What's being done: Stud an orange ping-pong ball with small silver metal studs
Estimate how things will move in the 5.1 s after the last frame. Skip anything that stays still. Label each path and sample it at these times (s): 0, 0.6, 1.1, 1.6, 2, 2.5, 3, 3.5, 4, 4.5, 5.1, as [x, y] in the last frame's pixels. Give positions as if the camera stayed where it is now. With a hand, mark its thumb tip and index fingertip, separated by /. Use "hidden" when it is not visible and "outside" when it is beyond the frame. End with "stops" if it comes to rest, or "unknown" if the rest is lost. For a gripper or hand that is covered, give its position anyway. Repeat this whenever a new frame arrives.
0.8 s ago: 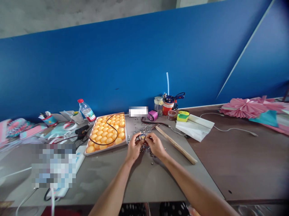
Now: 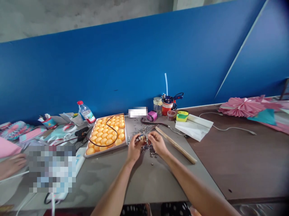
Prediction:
right hand: [149, 135]/[149, 137] [150, 143]/[149, 144] [149, 144]/[149, 143] [151, 140]/[150, 141] [150, 139]/[149, 141] [149, 135]/[148, 137] [148, 136]/[148, 135] [146, 145]/[145, 143] [150, 137]/[148, 138] [150, 136]/[147, 134] [149, 136]/[148, 134]

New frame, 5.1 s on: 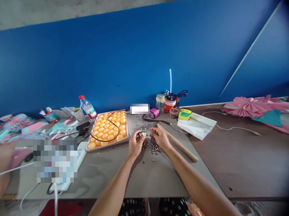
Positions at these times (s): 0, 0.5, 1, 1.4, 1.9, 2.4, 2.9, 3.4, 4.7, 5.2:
right hand: [151, 133]/[149, 131] [150, 132]/[152, 132] [152, 131]/[153, 132] [149, 133]/[150, 134] [148, 136]/[148, 137] [147, 136]/[148, 138] [147, 138]/[149, 139] [147, 137]/[149, 139] [149, 138]/[145, 138] [153, 131]/[153, 130]

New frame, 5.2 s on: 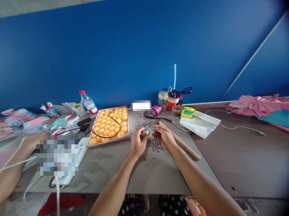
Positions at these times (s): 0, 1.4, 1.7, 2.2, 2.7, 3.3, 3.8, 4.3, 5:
right hand: [155, 128]/[155, 127] [154, 131]/[153, 134] [152, 129]/[154, 132] [152, 130]/[152, 131] [150, 140]/[150, 141] [152, 134]/[149, 134] [153, 129]/[152, 129] [152, 131]/[153, 130] [150, 133]/[151, 133]

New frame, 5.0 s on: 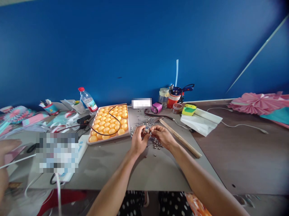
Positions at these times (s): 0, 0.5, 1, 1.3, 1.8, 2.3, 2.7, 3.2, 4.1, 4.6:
partly studded orange ping-pong ball: [147, 131] [147, 130] [146, 130] [146, 131] [146, 131] [146, 132] [147, 133] [147, 131] [140, 130] [142, 131]
left hand: [149, 133]/[146, 127] [149, 133]/[146, 127] [148, 133]/[145, 127] [147, 133]/[145, 127] [147, 134]/[146, 128] [147, 135]/[146, 129] [147, 136]/[147, 130] [149, 134]/[147, 128] [136, 126]/[141, 126] [139, 127]/[142, 126]

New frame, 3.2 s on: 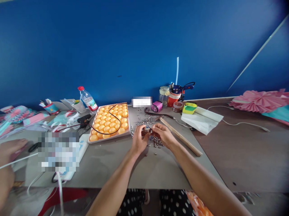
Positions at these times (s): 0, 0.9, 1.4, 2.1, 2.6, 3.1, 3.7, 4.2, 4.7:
partly studded orange ping-pong ball: [147, 130] [140, 129] [143, 130] [141, 133] [140, 134] [140, 133] [138, 132] [136, 131] [135, 130]
left hand: [149, 133]/[147, 127] [137, 125]/[141, 125] [140, 126]/[142, 125] [140, 128]/[141, 128] [140, 129]/[140, 130] [141, 129]/[141, 131] [139, 127]/[139, 129] [133, 126]/[137, 128] [130, 125]/[135, 123]
right hand: [152, 127]/[154, 130] [154, 126]/[155, 130] [153, 128]/[153, 131] [151, 130]/[152, 133] [155, 133]/[152, 134] [155, 133]/[152, 133] [159, 127]/[157, 128] [158, 121]/[158, 124] [148, 129]/[149, 124]

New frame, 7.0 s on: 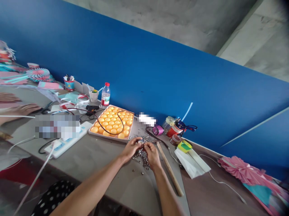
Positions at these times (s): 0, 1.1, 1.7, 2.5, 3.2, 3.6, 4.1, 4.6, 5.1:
right hand: [145, 145]/[144, 146] [146, 150]/[146, 146] [149, 148]/[148, 149] [147, 146]/[147, 145] [147, 146]/[147, 147] [145, 146]/[146, 147] [145, 147]/[146, 147] [145, 147]/[146, 148] [144, 151]/[144, 147]

